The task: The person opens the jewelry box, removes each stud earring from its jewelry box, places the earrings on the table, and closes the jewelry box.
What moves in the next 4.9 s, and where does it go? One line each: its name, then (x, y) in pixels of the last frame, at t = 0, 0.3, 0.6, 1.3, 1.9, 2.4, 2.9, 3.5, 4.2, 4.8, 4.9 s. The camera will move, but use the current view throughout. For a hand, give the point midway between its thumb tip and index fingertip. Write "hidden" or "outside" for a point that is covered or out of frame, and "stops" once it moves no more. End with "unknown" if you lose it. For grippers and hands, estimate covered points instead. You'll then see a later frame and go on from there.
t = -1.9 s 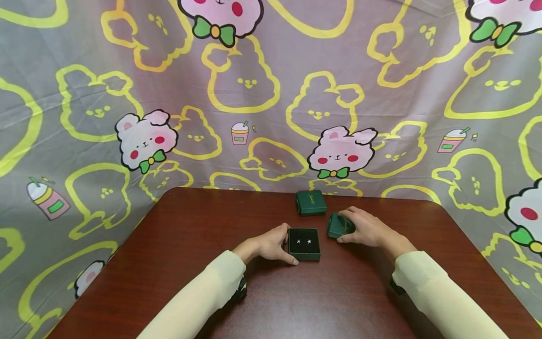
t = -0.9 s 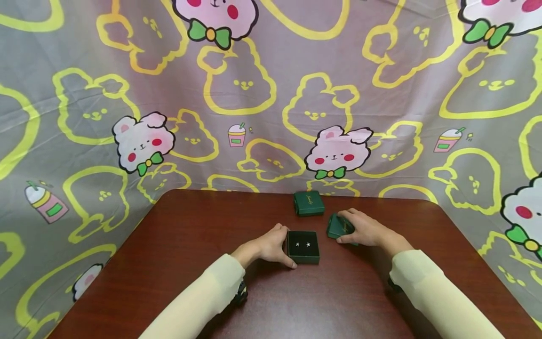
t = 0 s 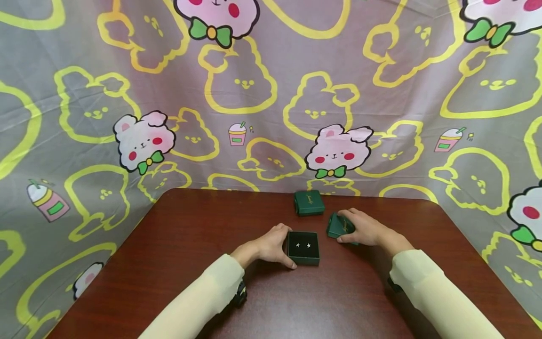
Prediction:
right hand: (337, 227) (337, 227) (337, 227) (326, 221) (325, 228) (317, 234) (310, 241) (308, 246) stops

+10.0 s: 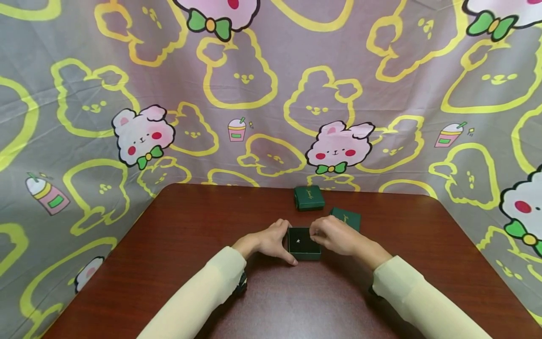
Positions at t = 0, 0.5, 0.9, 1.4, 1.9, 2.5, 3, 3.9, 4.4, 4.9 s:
right hand: (310, 240) (311, 239) (312, 239) (313, 238) (316, 238) (318, 239) (319, 239) (322, 239) (321, 242) (317, 245)

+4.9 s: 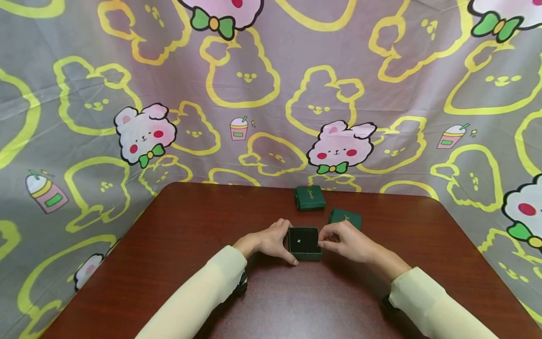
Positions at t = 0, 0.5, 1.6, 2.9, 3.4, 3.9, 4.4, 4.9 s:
silver star stud earring: (318, 245) (317, 251) (305, 270) (300, 282) stops
right hand: (319, 246) (318, 252) (307, 272) (301, 283) (301, 284) (302, 284) (306, 269) (312, 245)

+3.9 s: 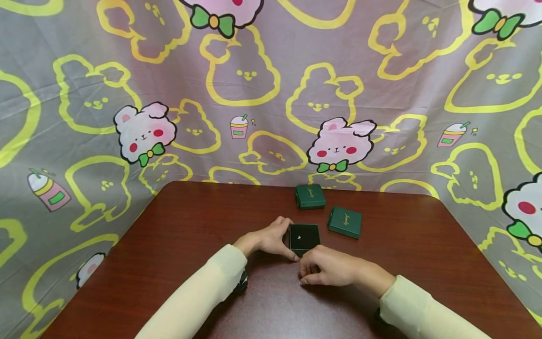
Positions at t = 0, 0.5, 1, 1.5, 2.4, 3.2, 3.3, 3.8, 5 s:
right hand: (303, 282) (306, 268) (312, 243) (307, 235) (301, 238) stops

